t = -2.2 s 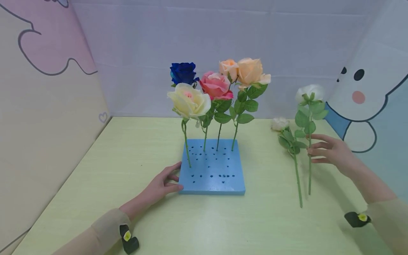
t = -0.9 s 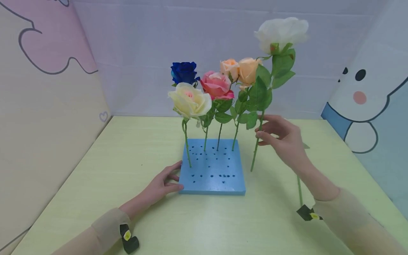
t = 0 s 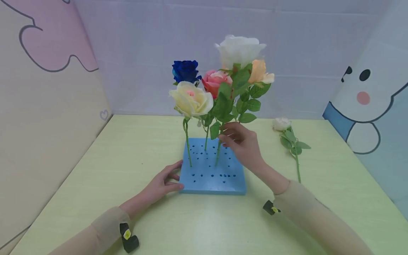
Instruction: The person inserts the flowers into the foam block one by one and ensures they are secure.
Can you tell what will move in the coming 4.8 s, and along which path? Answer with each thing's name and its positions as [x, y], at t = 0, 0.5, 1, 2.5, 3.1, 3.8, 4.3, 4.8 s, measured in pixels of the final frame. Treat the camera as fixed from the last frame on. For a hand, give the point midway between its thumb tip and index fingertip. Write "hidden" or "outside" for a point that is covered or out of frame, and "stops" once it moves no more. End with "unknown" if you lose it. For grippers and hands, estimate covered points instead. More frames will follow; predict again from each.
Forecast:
white rose: [231, 98] [218, 103] [215, 104] [213, 105] [213, 106] stops
right hand: [220, 134] [211, 135] [209, 137] [208, 142] [208, 143] [207, 146] stops

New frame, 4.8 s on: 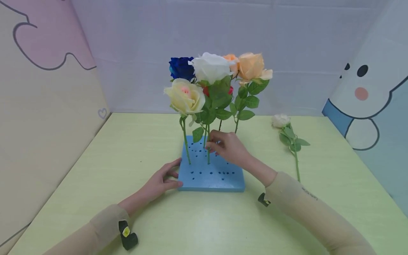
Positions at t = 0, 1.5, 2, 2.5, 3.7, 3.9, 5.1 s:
right hand: [206, 147] [206, 147] [206, 146] [211, 146] [257, 137] [267, 138] [291, 151]

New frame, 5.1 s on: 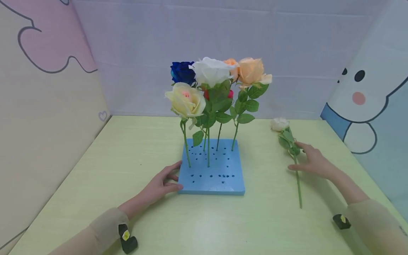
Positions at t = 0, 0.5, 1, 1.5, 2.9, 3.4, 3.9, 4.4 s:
pale pink rose: [294, 152] [294, 153] [293, 153] [289, 153] [295, 106] [285, 95] [255, 104] [243, 106]
right hand: [291, 154] [293, 158] [294, 157] [291, 157] [285, 132] [273, 128] [248, 131] [236, 130]

